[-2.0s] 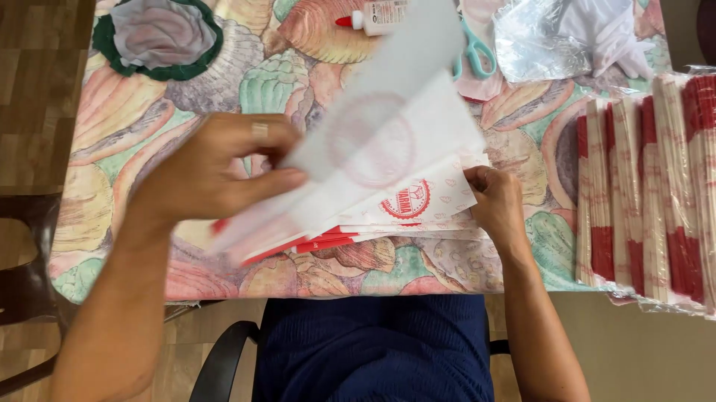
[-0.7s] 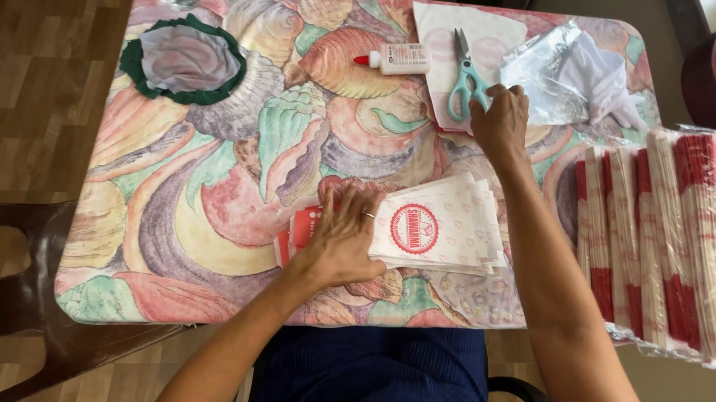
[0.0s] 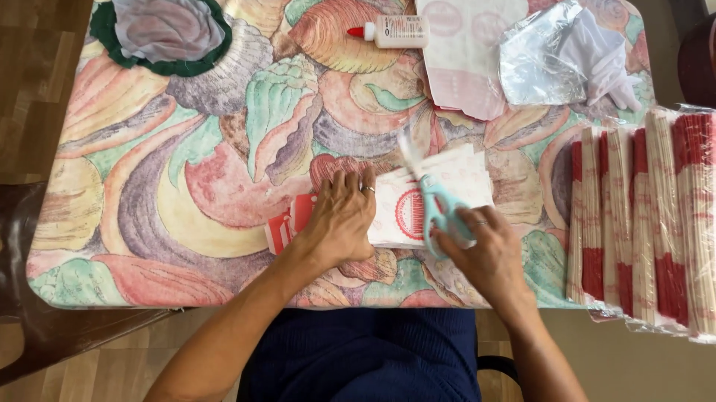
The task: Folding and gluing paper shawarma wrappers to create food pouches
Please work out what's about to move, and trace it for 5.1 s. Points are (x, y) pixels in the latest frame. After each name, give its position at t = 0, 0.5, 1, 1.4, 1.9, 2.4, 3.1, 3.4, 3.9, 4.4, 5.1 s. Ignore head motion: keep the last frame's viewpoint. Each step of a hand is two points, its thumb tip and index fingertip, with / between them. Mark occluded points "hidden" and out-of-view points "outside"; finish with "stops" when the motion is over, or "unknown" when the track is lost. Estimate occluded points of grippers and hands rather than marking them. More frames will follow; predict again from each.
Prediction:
stack of folded red and white wrappers: (386, 210) (386, 212) (257, 136) (239, 145) stops
light blue scissors: (432, 195) (433, 201) (292, 120) (278, 120) stops
stack of unfolded pale wrapper sheets: (468, 50) (468, 50) (468, 50) (468, 50) (460, 38) (466, 34) (468, 45) (470, 39) (472, 35) (449, 187) (454, 207)
left hand: (357, 246)/(366, 169) (366, 246)/(372, 178) (264, 187)/(223, 120) (345, 122)/(307, 69) (459, 100)/(441, 95) (451, 105)/(441, 91) (466, 73)/(429, 58) (466, 70)/(441, 63) (463, 68)/(442, 49) (436, 228)/(389, 211) (373, 197)/(372, 187)
right hand: (438, 229)/(458, 211) (434, 237)/(455, 218) (303, 169)/(324, 141) (487, 107)/(493, 123) (477, 98)/(498, 108) (487, 85)/(527, 92) (488, 94)/(504, 99) (489, 89)/(520, 90) (504, 79)/(515, 92) (478, 255)/(492, 245) (512, 245)/(535, 232)

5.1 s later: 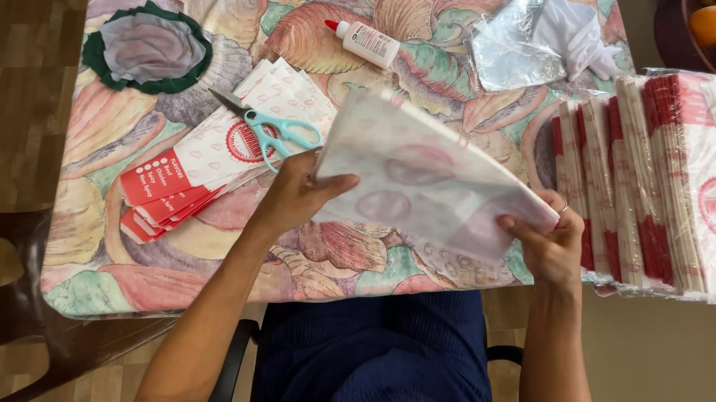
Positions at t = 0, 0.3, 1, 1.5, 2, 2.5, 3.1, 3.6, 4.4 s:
stack of unfolded pale wrapper sheets: (431, 184) (391, 181) (388, 175) (383, 170) (384, 168) (383, 173) (383, 171) (381, 178) (415, 187)
left hand: (354, 183)/(353, 174) (328, 207)/(326, 191) (336, 192)/(330, 173) (338, 188)/(325, 152) (340, 189)/(326, 169) (338, 192)/(324, 180) (339, 195)/(330, 188) (325, 185)/(305, 135) (362, 245)/(362, 224)
right hand: (498, 219)/(519, 204) (447, 212)/(469, 184) (449, 191)/(489, 152) (412, 188)/(441, 133) (409, 172)/(421, 130) (412, 161)/(408, 145) (399, 170)/(410, 134) (423, 168)/(431, 159) (474, 186)/(479, 170)

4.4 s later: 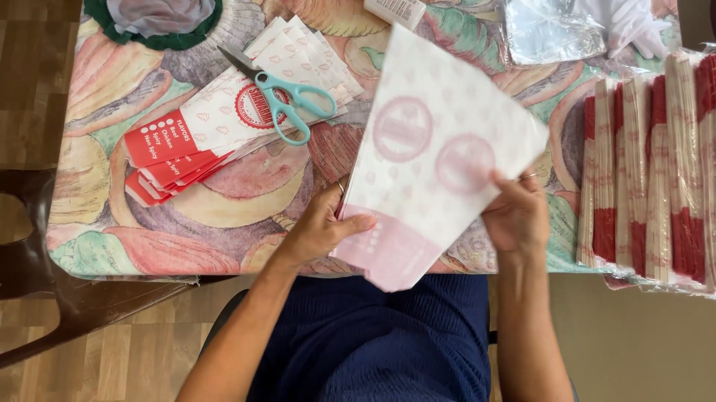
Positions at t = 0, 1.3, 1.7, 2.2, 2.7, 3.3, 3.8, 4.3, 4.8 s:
stack of unfolded pale wrapper sheets: (431, 162) (437, 145) (426, 147) (429, 147) (433, 121) (430, 136) (412, 169) (412, 172) (417, 164)
left hand: (371, 219)/(372, 198) (338, 174)/(334, 156) (351, 174)/(337, 156) (351, 169)/(339, 159) (344, 166)/(337, 153) (348, 168)/(337, 152) (348, 182)/(310, 146) (379, 230)/(373, 223) (390, 227)/(383, 219)
right hand: (494, 164)/(501, 147) (467, 166)/(485, 151) (467, 159)/(499, 131) (491, 138)/(515, 115) (488, 126)/(507, 117) (497, 142)/(514, 117) (473, 161)/(486, 153) (465, 167)/(476, 152) (439, 233)/(450, 220)

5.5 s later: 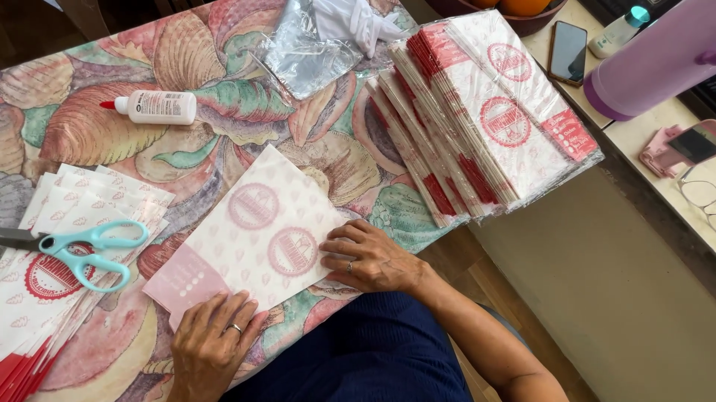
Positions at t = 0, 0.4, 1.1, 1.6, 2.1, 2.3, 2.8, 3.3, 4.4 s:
right hand: (324, 277)/(324, 262) (336, 271)/(337, 256) (339, 269)/(335, 254) (337, 265)/(334, 256) (327, 269)/(329, 258) (299, 284)/(300, 279) (292, 285)/(295, 284) (300, 287)/(301, 278) (285, 294)/(281, 289)

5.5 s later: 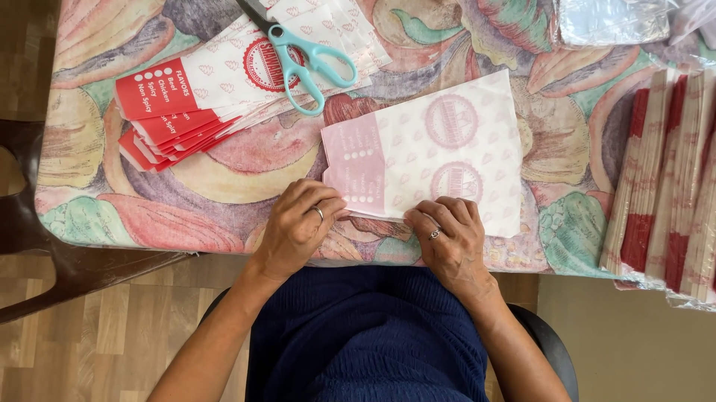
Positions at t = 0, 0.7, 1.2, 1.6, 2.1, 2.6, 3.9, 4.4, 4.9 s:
left hand: (348, 206)/(344, 207) (339, 204)/(335, 204) (341, 191)/(330, 201) (342, 193)/(329, 201) (350, 204)/(353, 210) (378, 241)/(377, 207) (402, 280)/(444, 209) (397, 277)/(451, 208) (396, 276)/(452, 209)
right hand: (408, 213)/(409, 216) (409, 215)/(412, 217) (407, 205)/(413, 209) (407, 205)/(412, 207) (409, 209)/(412, 205) (438, 214)/(440, 217) (461, 221)/(467, 216) (477, 220)/(491, 219) (492, 219)/(506, 219)

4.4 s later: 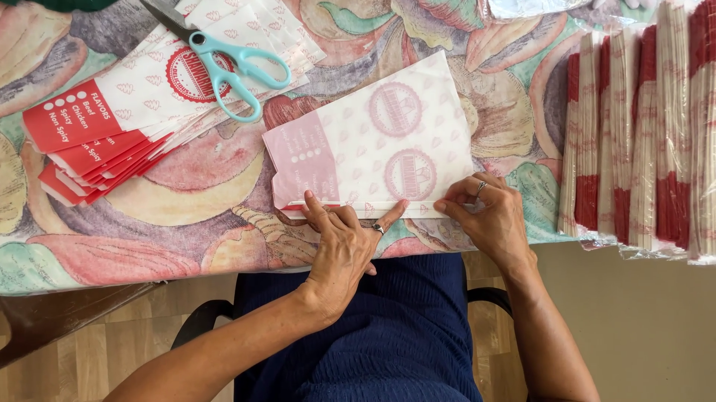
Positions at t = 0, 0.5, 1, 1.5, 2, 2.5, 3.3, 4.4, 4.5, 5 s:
white glue bottle with red cap: hidden hidden hidden hidden hidden hidden outside (414, 15) (440, 125) (454, 208)
left hand: (369, 274)/(408, 198) (367, 273)/(409, 199) (369, 274)/(407, 200) (365, 264)/(345, 209) (359, 201)/(321, 200) (304, 201)/(285, 191) (355, 257)/(330, 209) (351, 265)/(351, 210) stops
right hand: (436, 205)/(449, 203) (452, 202)/(465, 201) (452, 215)/(447, 215) (436, 230)/(433, 212) (421, 204)/(441, 213) (436, 204)/(444, 202) (445, 175)/(449, 172) (391, 62)/(408, 41) (408, 140)/(433, 110) (438, 203)/(479, 204)

